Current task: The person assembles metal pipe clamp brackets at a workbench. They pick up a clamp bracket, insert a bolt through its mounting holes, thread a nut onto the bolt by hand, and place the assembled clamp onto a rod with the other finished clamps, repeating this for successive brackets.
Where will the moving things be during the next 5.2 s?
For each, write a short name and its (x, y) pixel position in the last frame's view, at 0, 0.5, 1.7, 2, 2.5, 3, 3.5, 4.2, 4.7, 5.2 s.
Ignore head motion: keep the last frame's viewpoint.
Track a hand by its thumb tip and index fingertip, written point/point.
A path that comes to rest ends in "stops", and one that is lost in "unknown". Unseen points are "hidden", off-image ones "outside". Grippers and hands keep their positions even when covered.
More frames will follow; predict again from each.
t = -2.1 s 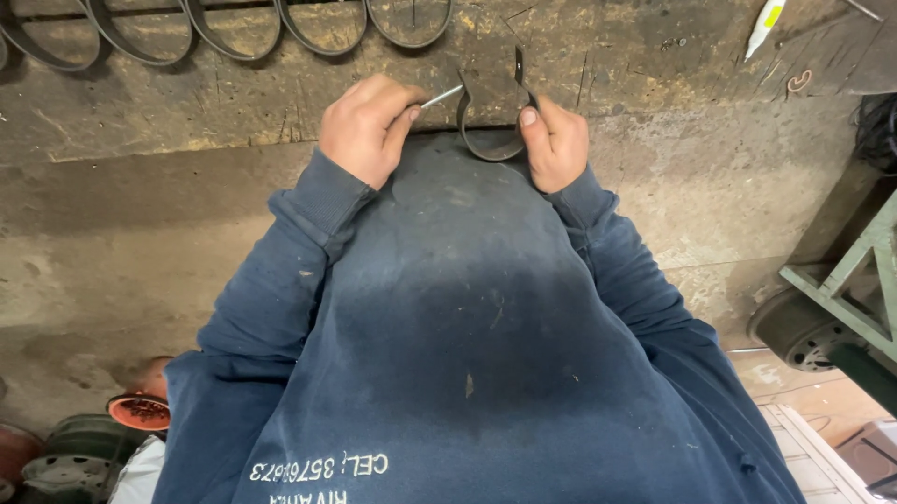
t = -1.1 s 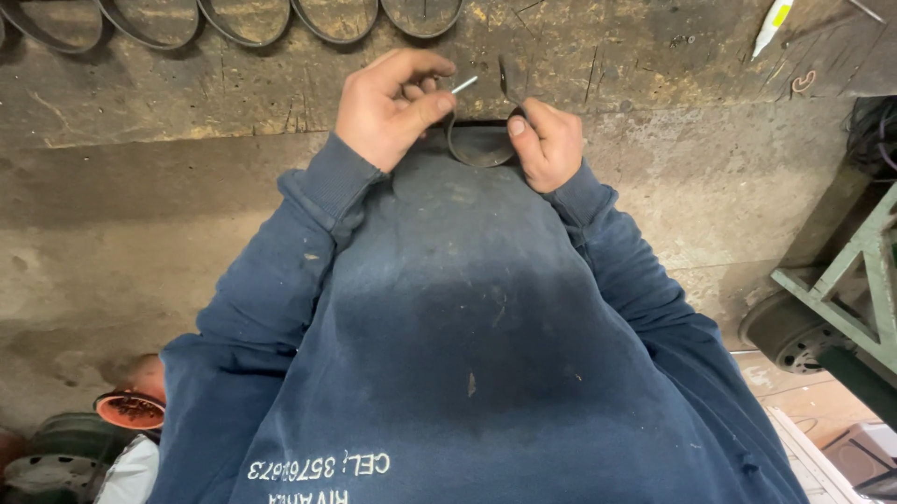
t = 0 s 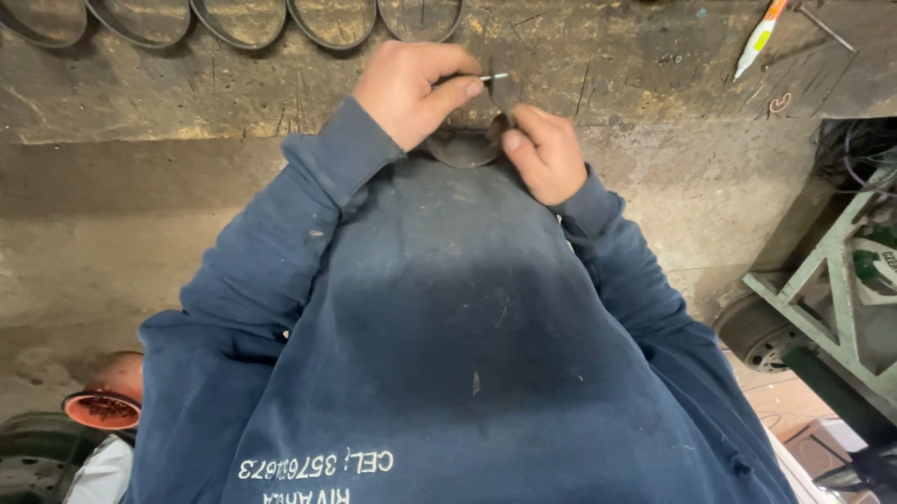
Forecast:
black metal pipe clamp: (465, 133) (489, 131) (481, 136) (484, 135) (479, 135) (492, 135) (499, 142) (490, 131) (476, 138) (482, 137)
silver bolt: (479, 80) (510, 92) (497, 110) (504, 111) (498, 112) (513, 112) (523, 120) (494, 94) (479, 103) (486, 103)
small silver nut: hidden (512, 98) (510, 113) (512, 115) (514, 115) (519, 114) (513, 119) (525, 87) (523, 93) (523, 101)
left hand: (478, 85)/(476, 74) (481, 105)/(479, 98) (490, 117)/(484, 111) (487, 120)/(484, 113) (490, 122)/(483, 116) (493, 119)/(483, 116) (493, 123)/(485, 116) (434, 87)/(437, 70) (439, 116)/(443, 88) (444, 106)/(435, 96)
right hand: (505, 135)/(509, 127) (535, 101)/(528, 79) (519, 99)/(514, 94) (550, 125)/(523, 97) (531, 128)/(525, 95) (527, 141)/(522, 95) (523, 151)/(523, 96) (541, 78)/(512, 86) (537, 82)/(507, 88) (532, 100)/(528, 89)

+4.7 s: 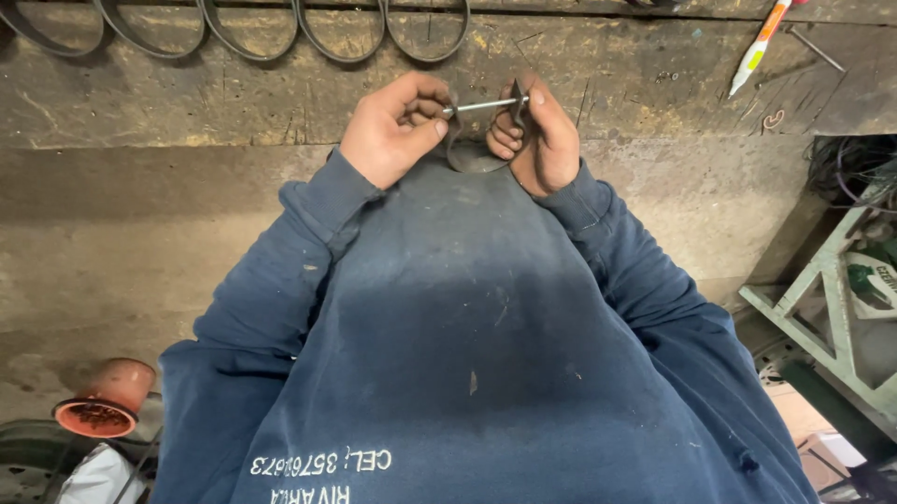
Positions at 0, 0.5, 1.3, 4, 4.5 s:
black metal pipe clamp: (482, 140) (490, 138) outside outside outside
silver bolt: (485, 105) (493, 105) outside outside outside
black metal pipe clamp: hidden hidden outside (519, 84) (630, 50)
left hand: (444, 123)/(448, 96) (449, 113)/(440, 104) (431, 101)/(431, 76) outside (455, 25)/outside
right hand: (540, 89)/(509, 96) (534, 106)/(531, 96) outside (489, 96)/(500, 82) (609, 103)/(617, 71)

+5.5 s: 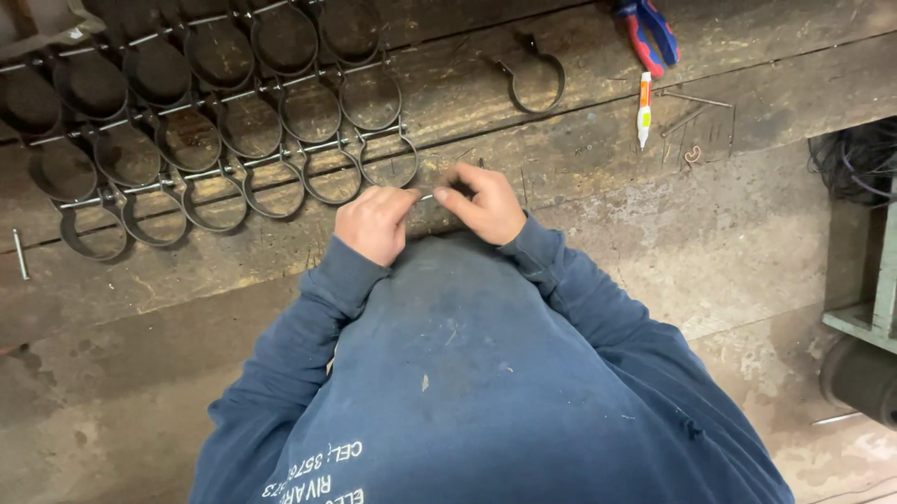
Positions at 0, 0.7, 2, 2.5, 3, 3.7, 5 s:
black metal pipe clamp: (468, 182) (468, 182) (478, 200) (473, 212) (452, 223) (449, 227) (438, 223)
silver bolt: (422, 197) (429, 194) (441, 192) (453, 193) (434, 197) stops
left hand: (404, 208)/(416, 194) (408, 205)/(417, 194) (429, 200)/(432, 189) (435, 199)/(437, 177) (436, 200)/(431, 203) (441, 197)/(439, 208) (422, 203)/(442, 178)
right hand: (441, 199)/(447, 183) (440, 199)/(436, 182) (492, 179)/(505, 169) (489, 189)/(496, 178) (468, 199)/(473, 187) (469, 201)/(473, 189) (507, 219)/(496, 206)

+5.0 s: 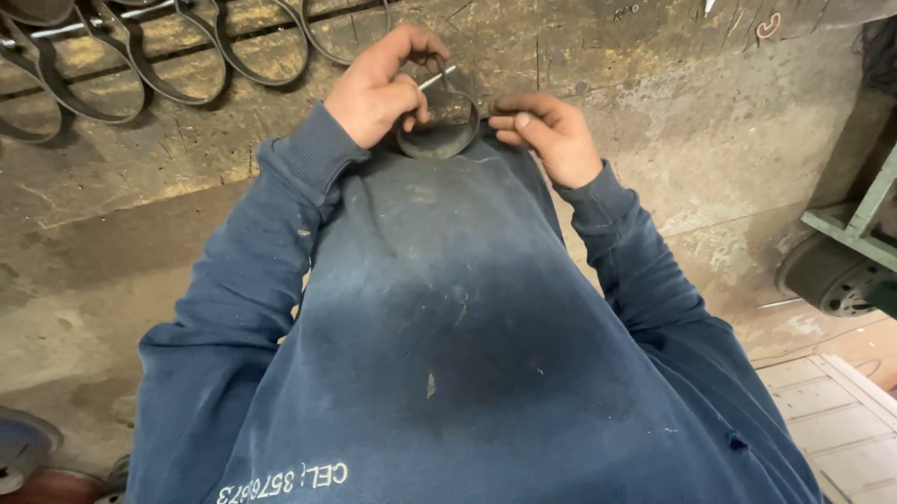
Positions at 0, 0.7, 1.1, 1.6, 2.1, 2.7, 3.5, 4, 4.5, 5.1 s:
black metal pipe clamp: (436, 123) (442, 127) (442, 129) (445, 129) (447, 130) (449, 134) (451, 136) (455, 135) (445, 131) (458, 124)
silver bolt: (433, 80) (446, 88) (450, 93) (455, 94) (450, 99) (457, 106) (461, 108) (467, 108) (441, 113) (462, 90)
small silver nut: hidden (472, 79) (474, 84) (477, 85) (473, 90) (478, 100) (479, 104) (485, 103) (475, 105) hidden
left hand: (413, 90)/(443, 53) (438, 94)/(447, 61) (438, 100)/(451, 68) (437, 105)/(444, 92) (436, 104)/(441, 92) (452, 113)/(451, 105) (455, 117)/(452, 109) (457, 117)/(453, 108) (420, 82)/(423, 70) (423, 110)/(430, 92)
right hand: (519, 119)/(505, 98) (481, 71)/(467, 30) (482, 91)/(481, 31) (480, 93)/(477, 50) (482, 80)/(475, 73) (478, 96)/(484, 92) (519, 91)/(496, 96) (502, 106)/(487, 88) (488, 95)/(472, 102) (506, 74)/(485, 84)

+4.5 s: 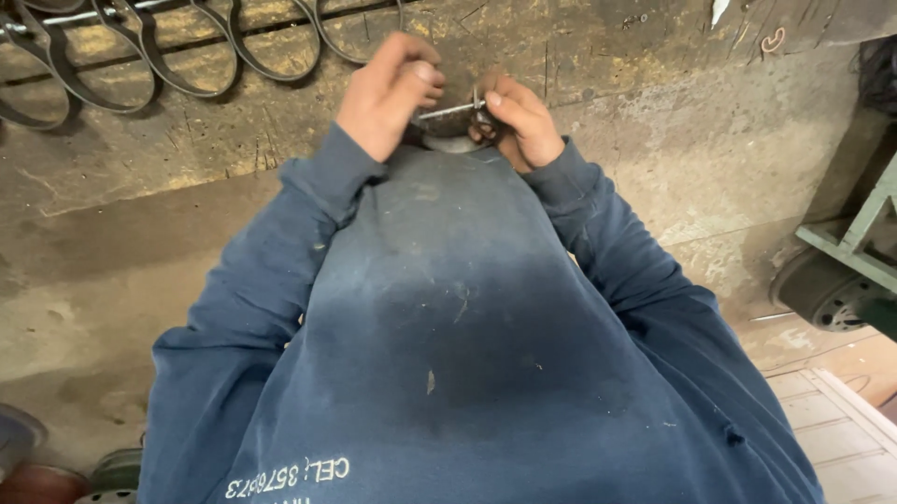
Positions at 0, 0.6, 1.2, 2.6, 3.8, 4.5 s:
black metal pipe clamp: (451, 129) (457, 123) (457, 122) (463, 124) (458, 125) (442, 30)
silver bolt: (447, 111) (459, 89) (457, 87) (459, 92) (454, 92) hidden
left hand: (429, 78)/(431, 66) (430, 107)/(437, 89) (430, 104)/(442, 88) (426, 104)/(430, 88) (424, 105)/(430, 89) (403, 131)/(410, 105)
right hand: (495, 94)/(478, 101) (514, 74)/(492, 83) (511, 73)/(494, 91) (512, 80)/(492, 86) (508, 83)/(491, 96) (477, 32)/outside

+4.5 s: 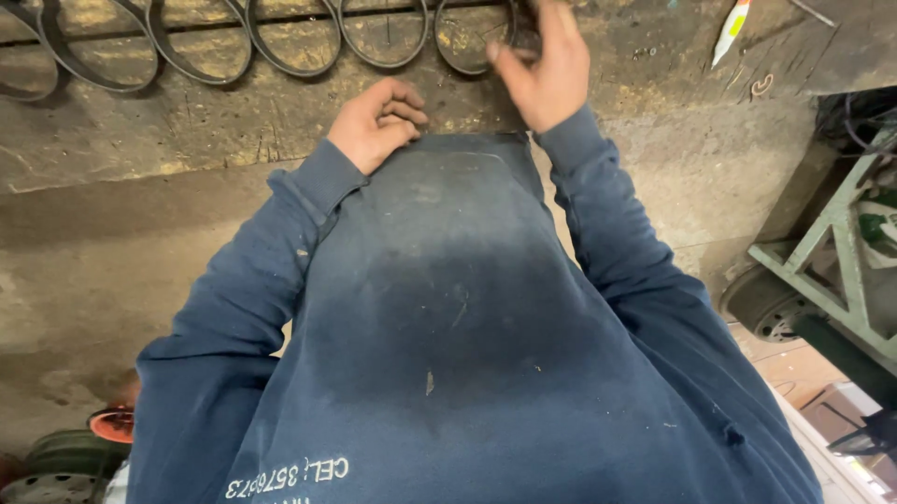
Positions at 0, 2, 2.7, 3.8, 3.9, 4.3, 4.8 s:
black metal pipe clamp: (475, 36) (456, 22) stops
silver bolt: hidden outside (176, 129) (405, 112) stops
left hand: (408, 129)/(417, 103) outside (150, 129)/(130, 115) (371, 113)/(375, 111) (370, 112)/(376, 110) (370, 107)/(375, 110) (365, 102)/(371, 114)
right hand: (498, 39)/outside (550, 114)/(555, 101) (432, 125)/(428, 117) (441, 113)/(442, 121) (433, 121)/(439, 95) (443, 110)/(443, 114) (439, 115)/(436, 105)

